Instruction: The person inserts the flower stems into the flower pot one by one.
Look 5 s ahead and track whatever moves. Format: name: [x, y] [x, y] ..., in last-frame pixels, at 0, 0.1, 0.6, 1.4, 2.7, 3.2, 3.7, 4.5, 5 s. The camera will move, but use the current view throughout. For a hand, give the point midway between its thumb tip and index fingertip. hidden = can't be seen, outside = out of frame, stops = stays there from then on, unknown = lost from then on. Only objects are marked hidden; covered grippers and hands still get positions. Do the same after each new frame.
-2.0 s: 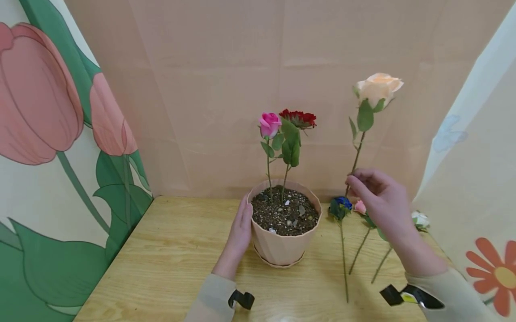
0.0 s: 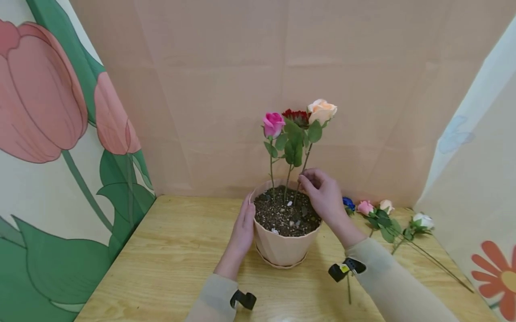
right hand: [309, 177] [309, 178] [309, 182] [305, 187] [305, 186] [309, 183] [325, 182] [357, 199] [360, 216]

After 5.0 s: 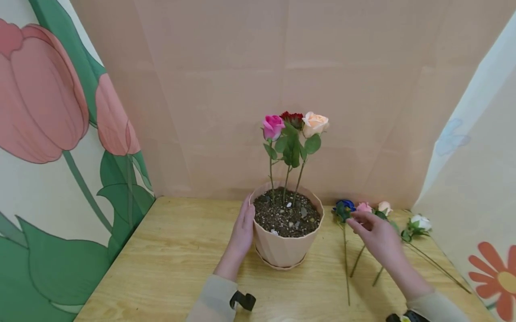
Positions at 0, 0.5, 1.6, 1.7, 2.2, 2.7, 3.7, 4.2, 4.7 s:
blue rose: [343, 226] [343, 226] [343, 226] [343, 226] [343, 226] [343, 225] [343, 226] [343, 220] [349, 208]
right hand: [358, 217] [357, 231] [356, 242] [356, 242] [354, 243] [354, 243] [358, 245] [361, 241] [362, 231]

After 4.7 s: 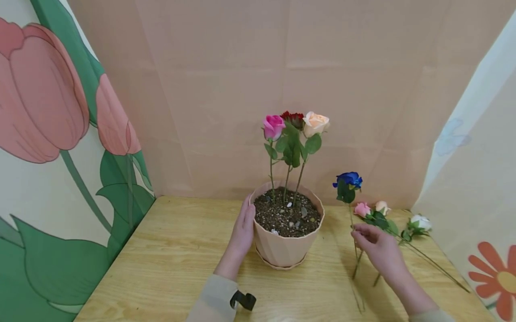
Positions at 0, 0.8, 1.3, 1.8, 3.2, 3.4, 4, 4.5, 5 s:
blue rose: [350, 207] [366, 186] [381, 156] [377, 128] [320, 146] [321, 148] [322, 150] [325, 154] [321, 159]
right hand: [362, 230] [368, 210] [373, 185] [363, 160] [320, 169] [320, 171] [320, 174] [322, 176] [318, 182]

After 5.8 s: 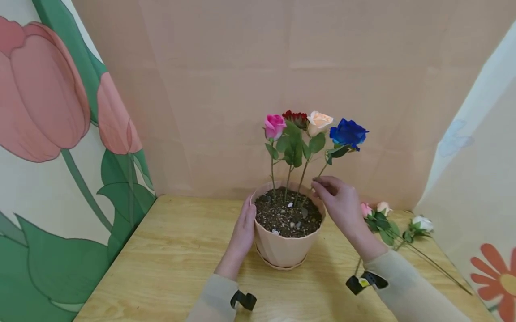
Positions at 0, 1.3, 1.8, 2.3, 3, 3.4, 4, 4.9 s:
right hand: [323, 182] [363, 198] [395, 203] [412, 215] [427, 233] [428, 241] [424, 242] [418, 249]

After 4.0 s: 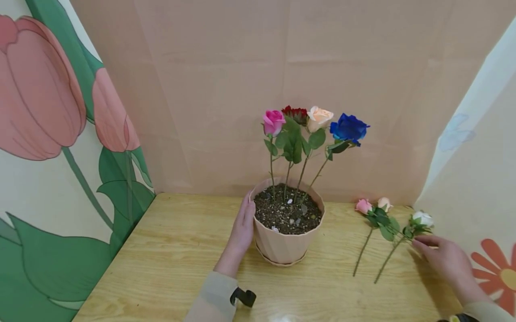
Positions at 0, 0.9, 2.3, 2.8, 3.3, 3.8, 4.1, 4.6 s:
light pink rose: [390, 226] [390, 229] [387, 215] [383, 205] [383, 193] [392, 183] [398, 175] [395, 166]
right hand: [425, 238] [418, 245] [409, 231] [400, 226] [394, 222] [396, 212] [398, 207] [388, 201]

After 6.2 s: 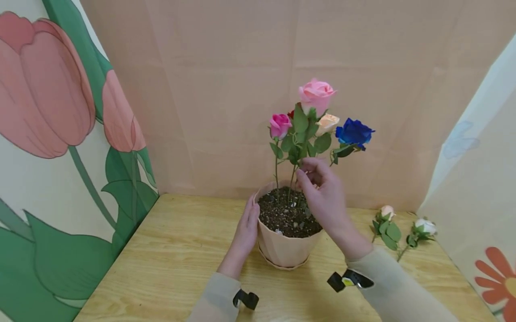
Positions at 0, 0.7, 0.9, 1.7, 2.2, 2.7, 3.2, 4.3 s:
light pink rose: [304, 141] [293, 150] [291, 153] [289, 156] [290, 159] [294, 159] stops
right hand: [307, 168] [296, 172] [296, 174] [293, 179] [294, 182] [296, 183] [296, 182] [310, 187]

